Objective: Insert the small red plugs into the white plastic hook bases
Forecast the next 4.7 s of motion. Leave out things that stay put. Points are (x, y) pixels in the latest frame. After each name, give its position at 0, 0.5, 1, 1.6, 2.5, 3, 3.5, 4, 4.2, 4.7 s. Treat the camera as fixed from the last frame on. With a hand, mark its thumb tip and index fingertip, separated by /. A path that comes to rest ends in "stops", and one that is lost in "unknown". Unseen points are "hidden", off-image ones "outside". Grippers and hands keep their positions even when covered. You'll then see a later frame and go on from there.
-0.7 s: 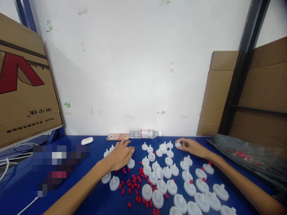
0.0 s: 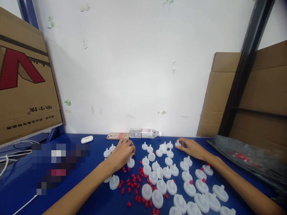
white plastic hook base: (178, 145) (177, 142) (184, 129) (159, 157) (160, 160) (159, 159) (160, 159) (160, 164) (160, 164) (161, 152)
small red plug: hidden hidden hidden hidden hidden hidden (152, 158) (152, 161) (153, 158) (157, 152)
left hand: (133, 152)/(134, 154) (134, 145)/(137, 145) (138, 145)/(140, 145) (147, 164)/(157, 167) (148, 164)/(157, 164) (148, 162)/(156, 163) (151, 158)/(154, 154) (150, 161)/(151, 169) (149, 162)/(151, 171) (145, 154)/(146, 158)
right hand: (176, 146)/(177, 144) (176, 143)/(178, 141) (183, 131)/(183, 126) (162, 162)/(155, 150) (161, 165)/(155, 154) (162, 165)/(156, 151) (161, 168)/(156, 153) (162, 170)/(156, 154) (161, 171)/(155, 155) (166, 155)/(159, 151)

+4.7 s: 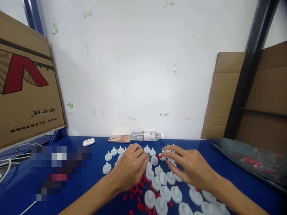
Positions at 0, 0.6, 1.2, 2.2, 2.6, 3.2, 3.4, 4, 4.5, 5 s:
white plastic hook base: (164, 156) (181, 147) (185, 154) stops
white plastic hook base: (173, 149) (173, 149) (173, 149) (175, 146) (165, 164) (162, 167) (163, 167) (162, 165) (162, 168) (163, 169)
small red plug: (160, 156) (176, 146) hidden hidden (188, 150) stops
left hand: (147, 159)/(149, 162) (139, 159)/(141, 161) (142, 168)/(145, 170) (145, 156)/(149, 153) (146, 161)/(156, 160) (153, 166)/(158, 165) (153, 165)/(159, 164) (154, 164)/(154, 166) (151, 166)/(152, 176) (153, 168)/(152, 179)
right hand: (170, 160)/(162, 155) (178, 146)/(178, 146) (182, 146)/(183, 147) (173, 149)/(170, 146) (164, 171)/(160, 165) (162, 175)/(158, 168) (164, 172)/(157, 164) (164, 173)/(160, 168) (170, 170)/(161, 175) (168, 174)/(161, 176)

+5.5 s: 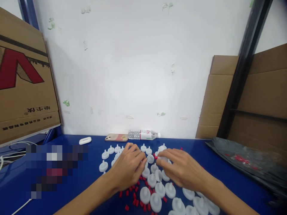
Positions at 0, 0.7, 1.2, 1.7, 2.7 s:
white plastic hook base: (162, 159) (174, 151) (174, 154) stops
small red plug: (156, 157) (172, 146) hidden hidden (175, 149)
left hand: (145, 159)/(143, 167) (137, 162)/(137, 166) (137, 169)/(138, 170) (138, 171)/(139, 172) (140, 166)/(141, 169)
right hand: (165, 164)/(157, 163) (174, 152)/(171, 151) (175, 155)/(173, 157) (176, 156)/(173, 156) (174, 158)/(171, 155)

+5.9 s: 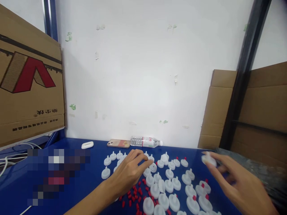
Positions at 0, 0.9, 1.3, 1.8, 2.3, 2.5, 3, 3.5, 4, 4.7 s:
white plastic hook base: (209, 160) (162, 170) (163, 175) (164, 176) (163, 177) (163, 177) (163, 177) (182, 152) (185, 162) (185, 163)
small red plug: hidden hidden hidden (156, 172) hidden hidden hidden (177, 152) (183, 158) hidden
left hand: (142, 163)/(153, 161) (147, 168)/(157, 168) (149, 170)/(158, 171) (154, 172)/(158, 169) (153, 172)/(154, 183) (153, 173)/(154, 183) (156, 175)/(156, 186) (147, 167)/(148, 172) (145, 171)/(147, 174) (145, 169)/(147, 172)
right hand: (208, 165)/(207, 155) (164, 176)/(158, 162) (164, 181)/(159, 167) (166, 182)/(162, 170) (167, 182)/(161, 170) (166, 180)/(160, 170) (169, 177)/(160, 172) (179, 151)/(180, 150) (185, 159)/(185, 160) (187, 162)/(186, 164)

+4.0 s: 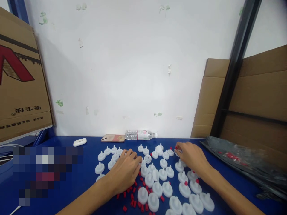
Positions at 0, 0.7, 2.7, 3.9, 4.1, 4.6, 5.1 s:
white plastic hook base: (178, 152) (178, 153) (183, 158) stops
white plastic hook base: hidden hidden (217, 189) (156, 160) stops
small red plug: (176, 148) hidden (184, 153) stops
left hand: (139, 164)/(141, 166) (139, 162)/(141, 165) (138, 168)/(139, 168) (144, 160)/(149, 156) (144, 161)/(151, 159) (144, 162)/(152, 161) (146, 165)/(156, 168)
right hand: (179, 149)/(179, 150) (180, 151)/(179, 154) (217, 195)/(209, 180) (157, 165)/(152, 152) (155, 168)/(150, 155) (155, 170)/(150, 155) (159, 166)/(152, 157)

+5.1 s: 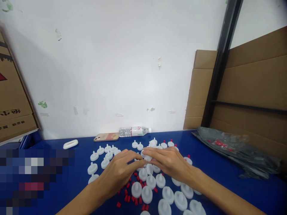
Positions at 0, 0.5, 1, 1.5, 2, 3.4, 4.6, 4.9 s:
white plastic hook base: (147, 156) (146, 165) (146, 166) (145, 166) (155, 147) (180, 145) (180, 147) (180, 147)
white plastic hook base: (177, 156) (177, 156) (177, 156) (177, 156) (177, 156) (177, 156) (169, 139) (166, 131)
small red plug: hidden (145, 173) (145, 172) (144, 173) (150, 151) (180, 139) (182, 142) hidden
left hand: (137, 161)/(147, 163) (144, 176)/(149, 150) (141, 173)/(150, 155) (139, 174)/(150, 156) (136, 160)/(144, 147) (129, 158)/(135, 162) (128, 166)/(125, 172) (129, 157)/(130, 161)
right hand: (150, 160)/(143, 153) (150, 165)/(142, 160) (154, 162)/(143, 159) (152, 165)/(144, 161) (157, 149)/(150, 142) (176, 141)/(180, 140) (169, 135)/(169, 138) (167, 131)/(165, 130)

